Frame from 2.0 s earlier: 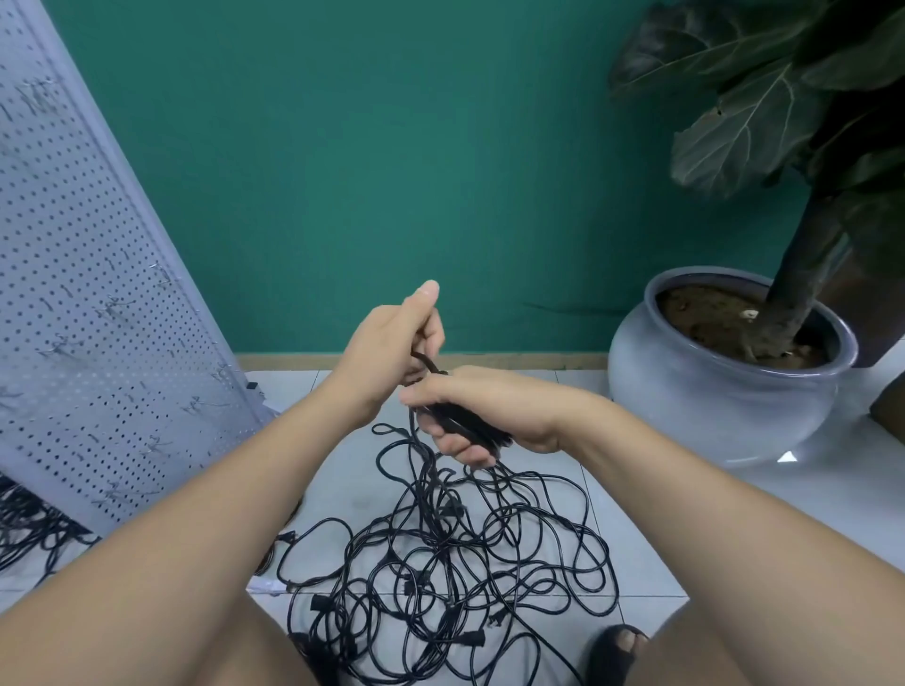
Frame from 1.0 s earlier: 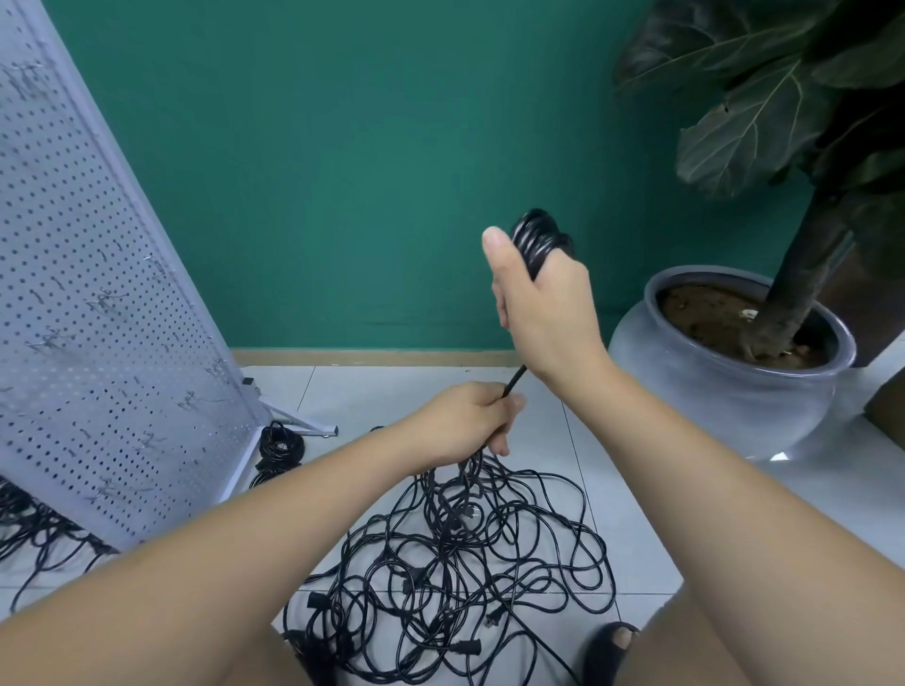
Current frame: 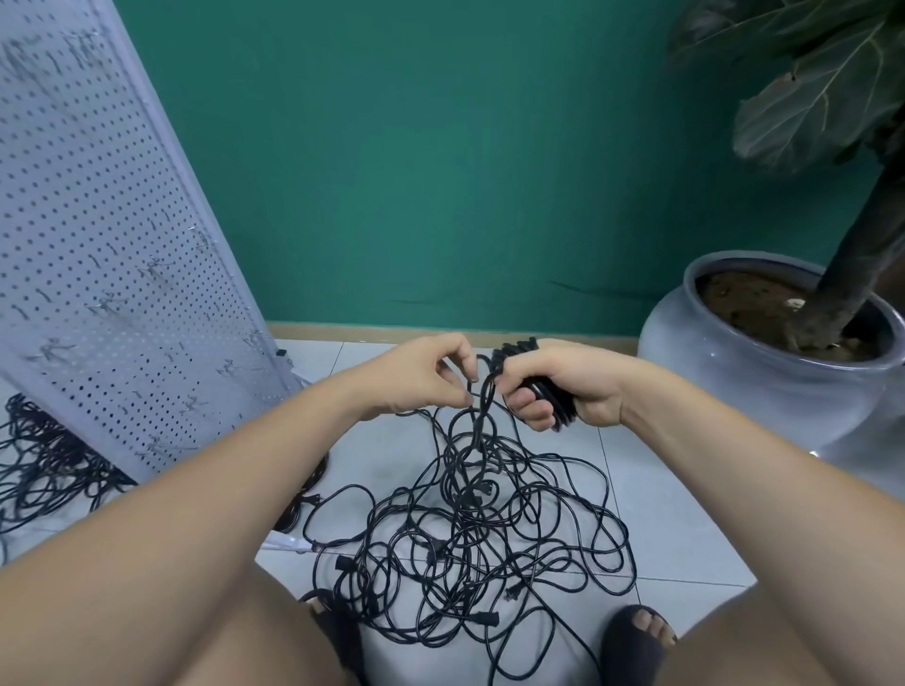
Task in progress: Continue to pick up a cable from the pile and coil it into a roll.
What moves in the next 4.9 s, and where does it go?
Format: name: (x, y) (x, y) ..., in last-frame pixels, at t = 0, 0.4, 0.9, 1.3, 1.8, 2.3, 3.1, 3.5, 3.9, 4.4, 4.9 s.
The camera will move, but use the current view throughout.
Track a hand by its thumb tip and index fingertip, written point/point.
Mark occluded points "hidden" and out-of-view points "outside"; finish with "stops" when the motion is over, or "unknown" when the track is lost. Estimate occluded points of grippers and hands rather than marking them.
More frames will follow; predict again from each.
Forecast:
black power cable coil: (539, 385) (567, 349) (625, 284) (618, 302) (618, 301) (619, 306) (590, 321) (578, 342) (544, 337) (603, 236) (556, 356)
left hand: (470, 402)/(477, 383) (499, 409)/(502, 411) (471, 298)/(465, 315) (476, 362)/(481, 340) (500, 368)/(503, 367) (463, 311)/(473, 322) (471, 358)/(495, 348) (516, 289)/(508, 322) (521, 320)/(526, 332) (578, 385)/(567, 416) (533, 376)/(507, 393)
right hand: (497, 394)/(512, 389) (530, 350)/(559, 347) (591, 263)/(628, 269) (578, 286)/(612, 292) (584, 282)/(619, 291) (584, 290)/(620, 299) (553, 303)/(585, 312) (540, 328)/(563, 334) (518, 316)/(548, 331) (564, 261)/(576, 294) (519, 349)/(553, 382)

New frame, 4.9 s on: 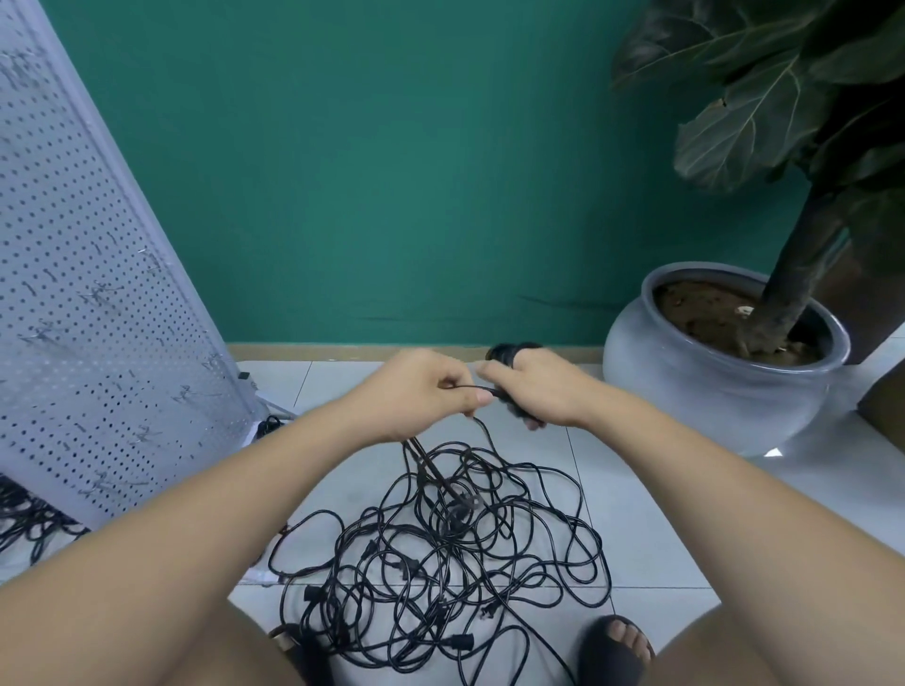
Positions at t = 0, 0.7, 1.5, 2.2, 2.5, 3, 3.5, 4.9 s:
black power cable coil: (513, 373) (479, 395) (547, 282) (506, 402) (504, 382) (529, 345) (480, 402) (498, 399)
left hand: (491, 394)/(465, 412) (455, 290)/(446, 361) (499, 412)/(510, 423) (427, 342)/(419, 363) (397, 343)/(384, 368) (450, 349)/(443, 360) (433, 310)/(434, 327) (494, 354)/(469, 361)
right hand: (478, 366)/(512, 398) (455, 336)/(461, 400) (489, 285)/(541, 332) (466, 436)/(507, 434) (486, 416)/(503, 414) (506, 372)/(526, 376) (459, 433)/(479, 428) (485, 306)/(475, 402)

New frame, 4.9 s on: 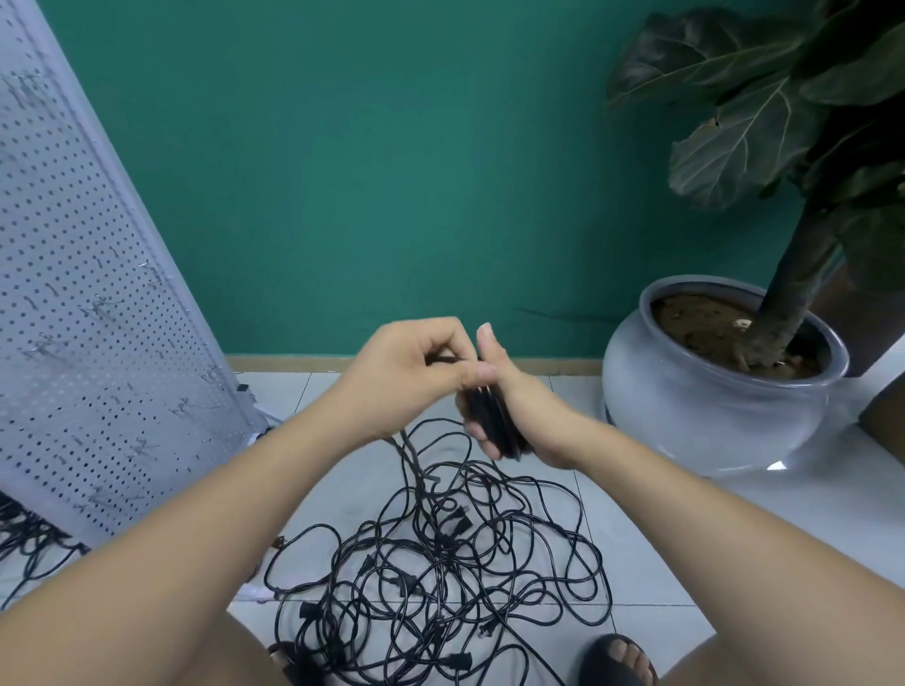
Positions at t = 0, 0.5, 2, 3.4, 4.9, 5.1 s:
black power cable coil: (493, 416) (462, 414) (475, 431) (538, 326) (471, 398) (473, 383)
left hand: (489, 370)/(465, 378) (463, 334)/(442, 392) (434, 323)/(416, 354) (501, 390)/(499, 412) (406, 309)/(391, 313) (405, 314)/(388, 314)
right hand: (481, 323)/(471, 418) (416, 390)/(441, 434) (461, 341)/(448, 448) (524, 262)/(507, 337) (440, 331)/(442, 398) (476, 294)/(449, 381)

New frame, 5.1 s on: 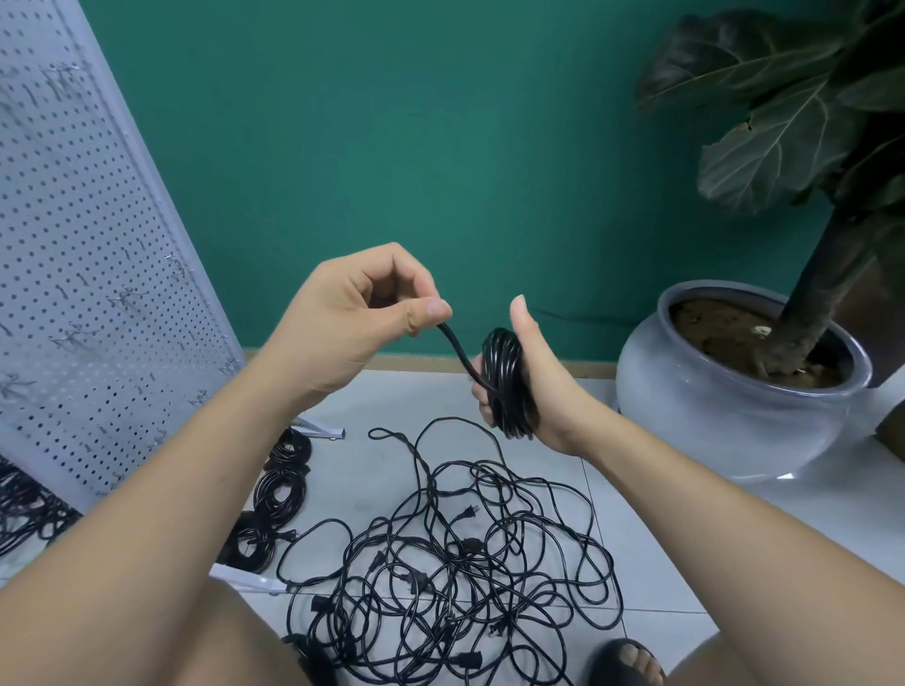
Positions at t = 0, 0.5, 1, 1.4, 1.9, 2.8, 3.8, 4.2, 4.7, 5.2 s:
black power cable coil: (506, 383) (470, 406) (505, 399) (523, 377) (548, 356) (512, 355) (457, 374) (463, 378) (469, 377) (469, 365)
left hand: (443, 313)/(426, 312) (442, 300)/(422, 292) (481, 319)/(476, 335) (464, 298)/(458, 301) (473, 332)/(457, 344) (527, 379)/(498, 326) (434, 354)/(444, 333) (439, 357)/(449, 327) (434, 351)/(444, 310) (438, 345)/(442, 304)
right hand: (511, 294)/(477, 380) (451, 336)/(435, 417) (474, 360)/(482, 414) (504, 337)/(505, 371) (536, 312)/(535, 339) (490, 316)/(499, 349) (498, 376)/(480, 390) (482, 391)/(472, 390) (510, 320)/(453, 376) (479, 396)/(465, 354)

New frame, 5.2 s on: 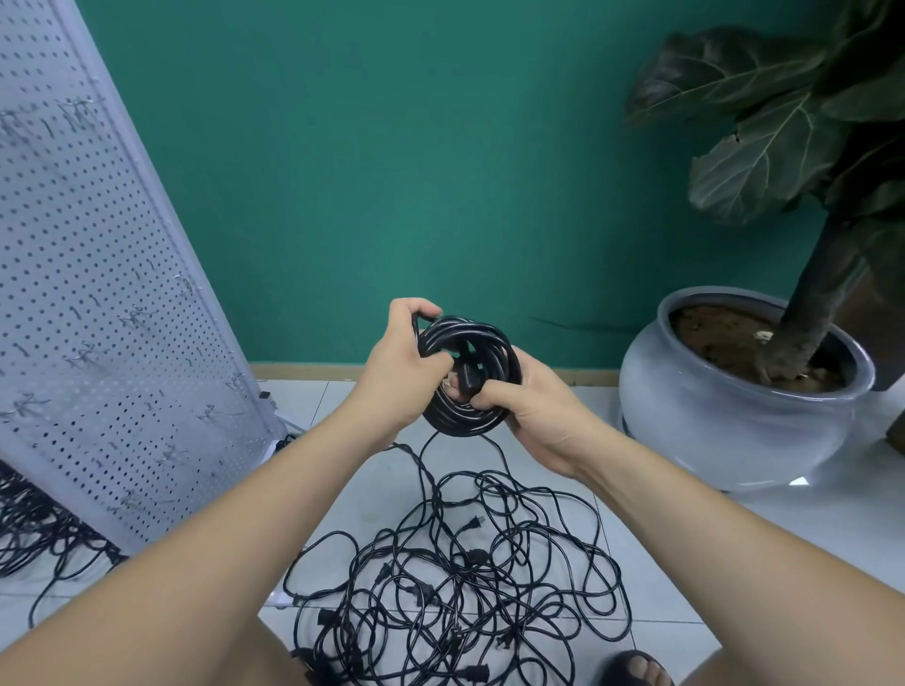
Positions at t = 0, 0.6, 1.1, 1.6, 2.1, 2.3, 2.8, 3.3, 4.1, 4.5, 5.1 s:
black power cable coil: (467, 376) (460, 397) (448, 396) (478, 397) (516, 392) (537, 394) (512, 399) (484, 402) (494, 415) (491, 425) (497, 417)
left hand: (436, 358)/(438, 318) (455, 385)/(449, 347) (431, 381)/(441, 342) (450, 383)/(457, 354) (493, 401)/(493, 371) (510, 425)/(523, 395) (516, 393)/(515, 363) (502, 381)/(497, 358) (477, 420)/(487, 378) (474, 422)/(487, 385) (486, 397)/(483, 365)
right hand: (476, 407)/(463, 366) (491, 392)/(469, 377) (469, 388)/(457, 371) (499, 348)/(496, 361) (557, 298)/(549, 318) (579, 290)/(571, 318) (509, 346)/(514, 360) (506, 338)/(482, 383) (501, 400)/(516, 406) (501, 417)/(516, 417) (517, 432)/(485, 415)

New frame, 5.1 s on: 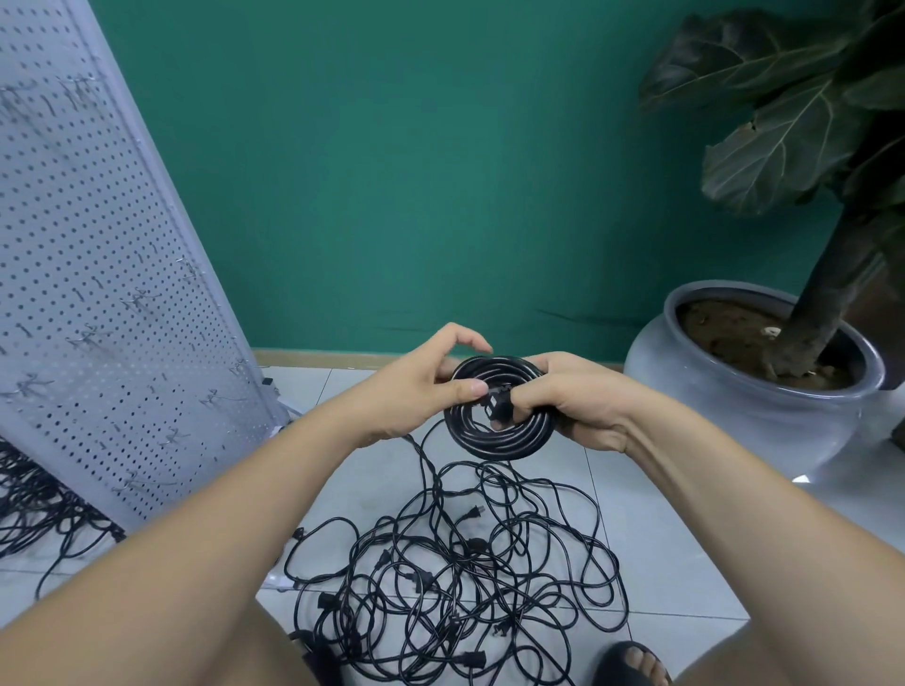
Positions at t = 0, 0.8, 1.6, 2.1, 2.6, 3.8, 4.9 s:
black power cable coil: (499, 407) (487, 406) (447, 359) (371, 388) (297, 429) (336, 442) (342, 446)
left hand: (488, 386)/(486, 355) (486, 405)/(469, 395) (425, 345)/(417, 346) (343, 360)/(364, 356) (281, 436)/(292, 432) (327, 452)/(323, 432) (431, 486)/(432, 482)
right hand: (519, 422)/(487, 405) (478, 346)/(487, 383) (457, 341)/(459, 319) (363, 411)/(379, 375) (283, 450)/(314, 402) (341, 460)/(356, 446) (472, 471)/(466, 471)

